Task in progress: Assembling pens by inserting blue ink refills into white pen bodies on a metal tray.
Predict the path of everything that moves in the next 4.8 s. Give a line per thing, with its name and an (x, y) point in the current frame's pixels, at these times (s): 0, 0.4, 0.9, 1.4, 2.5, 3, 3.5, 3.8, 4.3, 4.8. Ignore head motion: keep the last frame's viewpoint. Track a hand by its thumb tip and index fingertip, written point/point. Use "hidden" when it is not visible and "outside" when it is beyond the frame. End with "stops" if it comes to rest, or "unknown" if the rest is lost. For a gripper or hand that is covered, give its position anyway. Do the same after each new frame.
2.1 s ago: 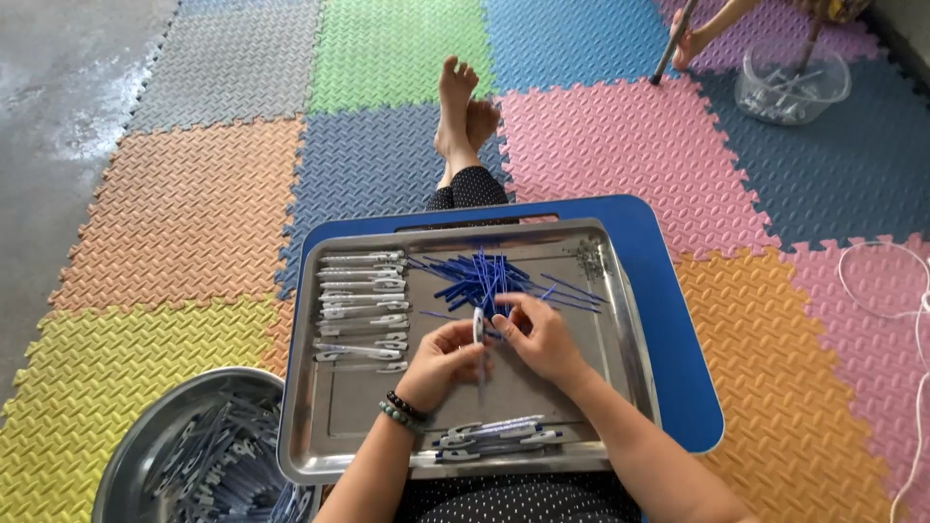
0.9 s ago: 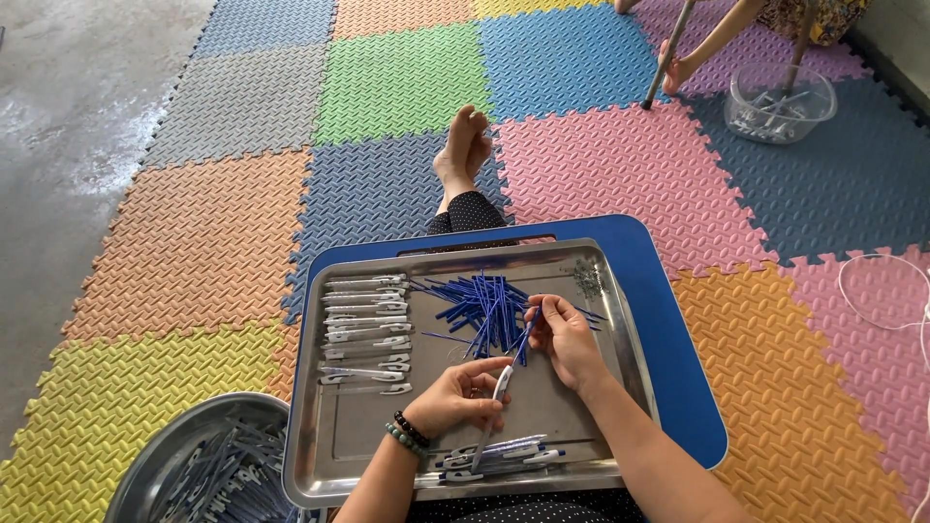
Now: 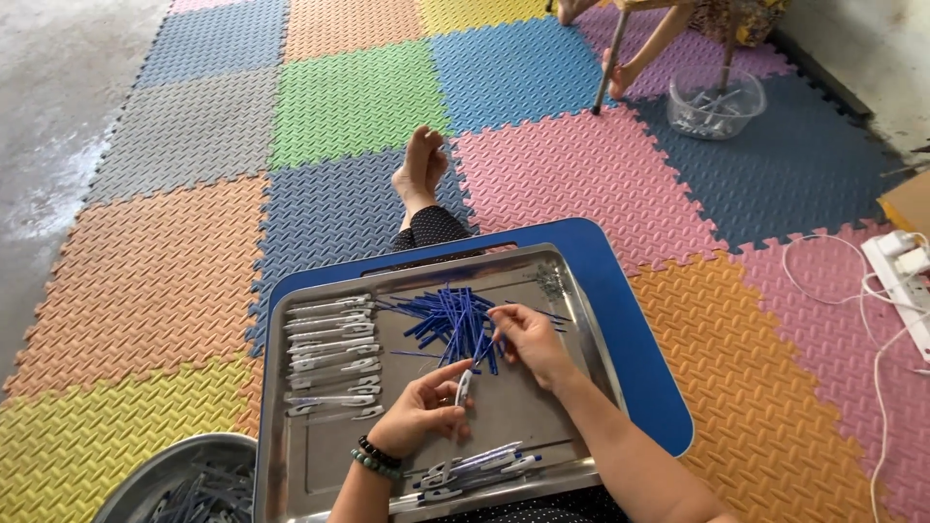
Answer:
white pen body: (459, 404) (458, 398) (460, 397) (461, 399) (443, 408) (428, 407) (330, 375) (342, 367) hidden hidden
thin blue ink refill: (488, 349) (484, 344) (483, 342) (480, 345) (484, 339) (490, 337) (585, 262) (590, 259) (568, 259) (525, 347)
left hand: (460, 411)/(471, 360) (461, 405)/(465, 355) (461, 404)/(464, 353) (462, 402)/(467, 354) (454, 385)/(467, 378) (432, 378)/(444, 373) (354, 368)/(353, 363) (362, 385)/(366, 368) (439, 476)/(436, 457) (436, 478)/(434, 468)
right hand: (496, 315)/(489, 315) (478, 346)/(477, 337) (478, 343)/(476, 342) (478, 344)/(478, 341) (485, 331)/(477, 339) (500, 321)/(495, 326) (586, 258)/(585, 257) (587, 254)/(588, 255) (560, 263)/(558, 264) (518, 335)/(519, 348)

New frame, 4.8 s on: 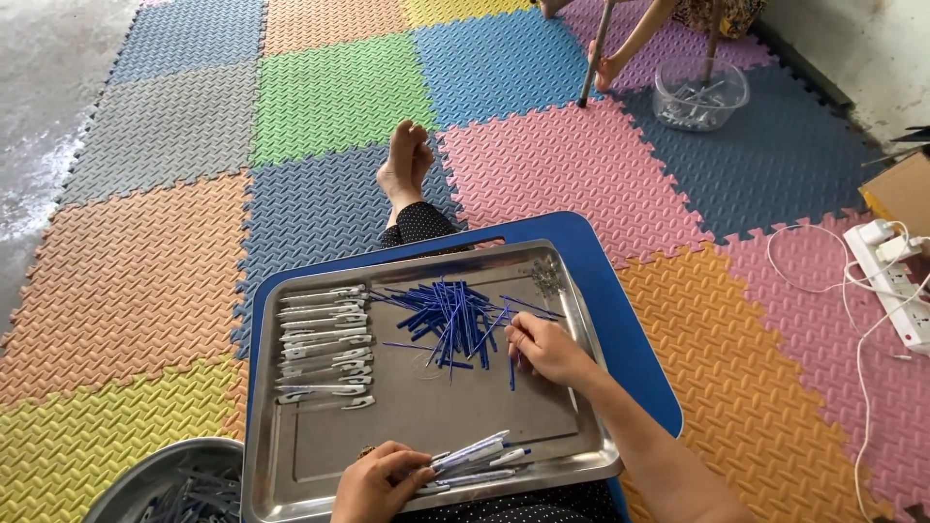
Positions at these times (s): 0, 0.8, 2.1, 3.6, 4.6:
white pen body: (459, 456) (425, 385) (438, 389) (441, 391) (442, 382)
thin blue ink refill: (516, 343) (497, 318) (553, 271) (474, 331) (476, 346)
left hand: (431, 477)/(428, 467) (407, 376)/(411, 359) (423, 372)/(418, 345) (435, 381)/(442, 359) (436, 375)/(436, 344)
right hand: (509, 331)/(510, 343) (492, 324)/(493, 328) (544, 275)/(543, 283) (458, 352)/(457, 347) (438, 368)/(443, 359)

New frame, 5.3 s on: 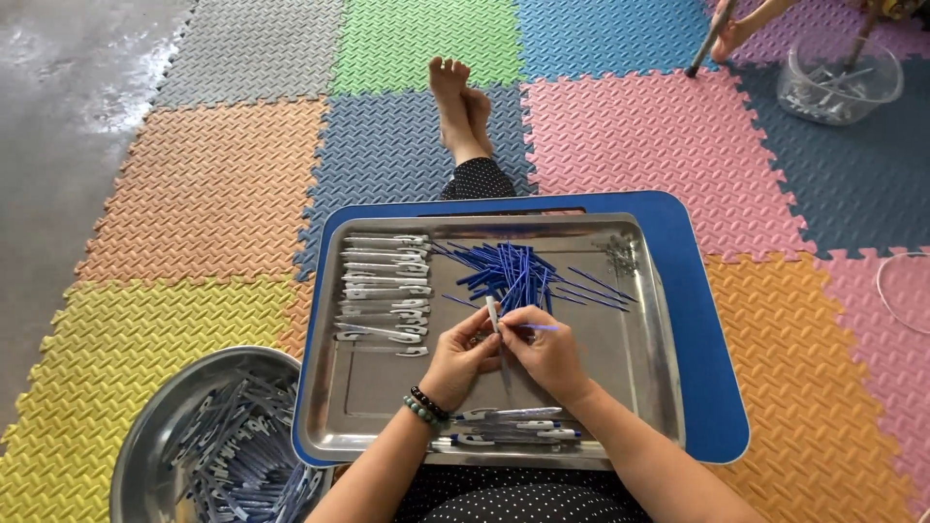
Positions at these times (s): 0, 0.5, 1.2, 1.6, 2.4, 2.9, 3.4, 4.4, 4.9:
white pen body: (500, 341) (488, 332) (507, 380) (494, 372) (496, 369) (509, 373) (508, 385) (438, 345) (383, 310)
thin blue ink refill: hidden hidden (540, 310) (557, 313) (539, 309) (524, 306) (532, 342) (548, 306) (632, 237)
left hand: (496, 334)/(492, 303) (483, 325)/(484, 295) (506, 372)/(522, 345) (495, 360)/(508, 319) (494, 364)/(514, 336) (506, 369)/(525, 340) (505, 355)/(505, 357) (442, 337)/(450, 332) (387, 310)/(398, 303)
right hand: (495, 332)/(501, 325) (519, 325)/(529, 273) (563, 269)/(551, 271) (592, 263)/(582, 267) (529, 307)/(539, 281) (537, 307)/(529, 292) (527, 317)/(510, 324) (555, 290)/(552, 285) (626, 231)/(630, 233)

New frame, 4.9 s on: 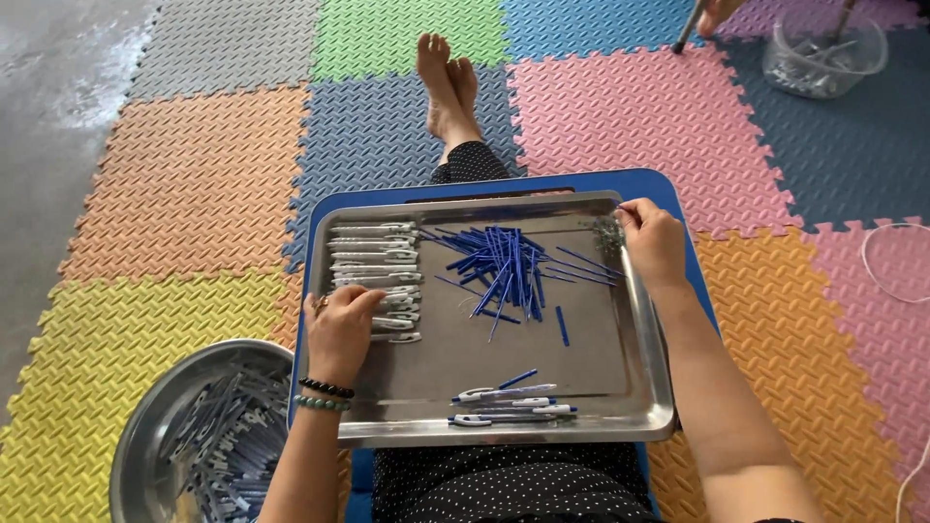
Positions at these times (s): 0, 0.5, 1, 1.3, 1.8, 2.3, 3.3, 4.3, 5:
white pen body: (503, 392) (503, 392) (503, 392) (502, 395) (509, 386) (496, 357) (478, 333) (482, 337) (472, 342)
thin blue ink refill: (622, 218) (583, 231) (515, 305) (497, 324) (512, 330) (509, 331) (518, 299) (511, 311) hidden
left hand: (374, 302)/(385, 294) (402, 316)/(388, 280) (491, 380)/(478, 372) (480, 403)/(473, 390) (474, 384)/(470, 376) (486, 359)/(489, 351) (462, 298)/(471, 283) (467, 310)/(470, 287) (457, 312)/(466, 291)
right hand: (615, 212)/(619, 214) (585, 229)/(572, 242) (512, 314)/(507, 309) (502, 329)/(501, 323) (511, 340)/(509, 333) (508, 336)/(507, 335) (495, 317)/(498, 311) (479, 328)/(483, 319) (498, 318)/(508, 277)

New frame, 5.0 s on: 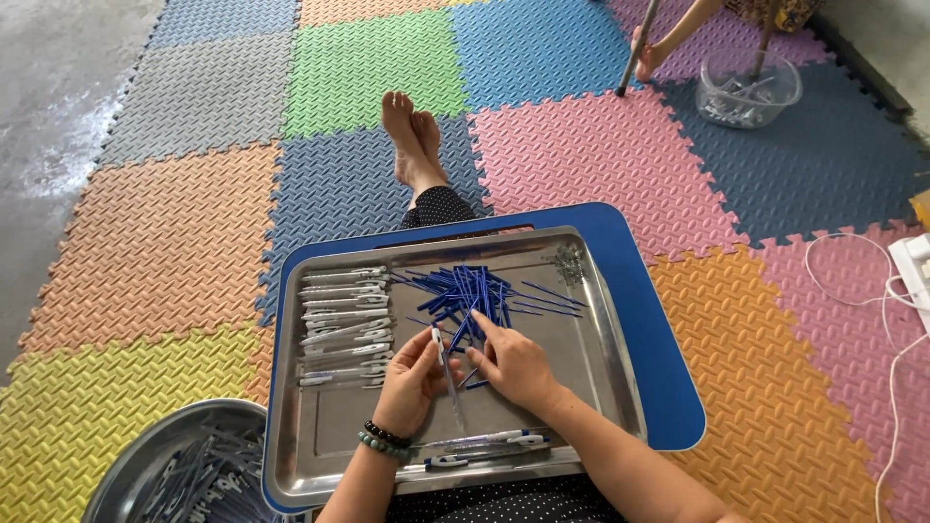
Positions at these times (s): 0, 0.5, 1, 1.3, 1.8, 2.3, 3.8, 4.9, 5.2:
white pen body: (448, 375) (461, 397) (463, 414) (461, 416) (458, 402) (439, 389) (366, 379) (342, 344) (340, 347)
thin blue ink refill: hidden hidden (507, 331) (511, 342) (511, 369) (497, 350) (499, 321) (594, 249) (598, 237)
left hand: (432, 347)/(440, 327) (457, 369)/(465, 362) (464, 382)/(480, 364) (464, 379)/(479, 363) (449, 359)/(462, 352) (446, 355)/(451, 353) (369, 337)/(377, 326) (373, 330)/(381, 316) (386, 357)/(394, 344)
right hand: (472, 350)/(479, 310) (471, 345)/(473, 353) (545, 285)/(533, 282) (533, 293)/(519, 294) (491, 324)/(472, 327) (487, 328)/(479, 343) (502, 328)/(486, 315) (591, 245)/(587, 241) (607, 234)/(606, 232)

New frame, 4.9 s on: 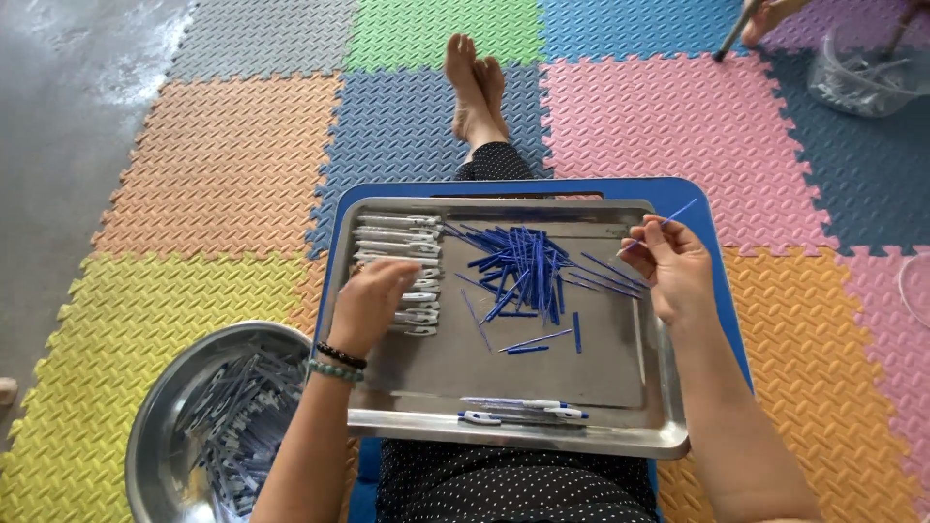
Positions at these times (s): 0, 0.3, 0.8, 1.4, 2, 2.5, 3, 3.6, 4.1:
white pen body: (516, 402) (516, 402) (516, 402) (524, 412) (515, 335) (517, 334) (501, 323) (502, 314) (503, 315)
thin blue ink refill: (658, 228) (663, 216) (675, 220) (683, 220) (682, 222) (679, 220) (565, 265) (548, 299) (543, 299)
left hand: (413, 278)/(422, 265) (421, 307)/(430, 295) (467, 368)/(475, 357) (507, 415)/(514, 407) (512, 334)/(519, 315) (514, 334)/(519, 316) (495, 317)/(500, 306) (498, 319)/(493, 287) (503, 320)/(493, 290)
right hand: (655, 223)/(652, 219) (674, 214)/(672, 212) (675, 215)/(671, 217) (677, 216)/(668, 220) (682, 215)/(670, 218) (679, 215)/(666, 218) (536, 279)/(539, 271) (505, 305)/(511, 300) (502, 306)/(510, 302)

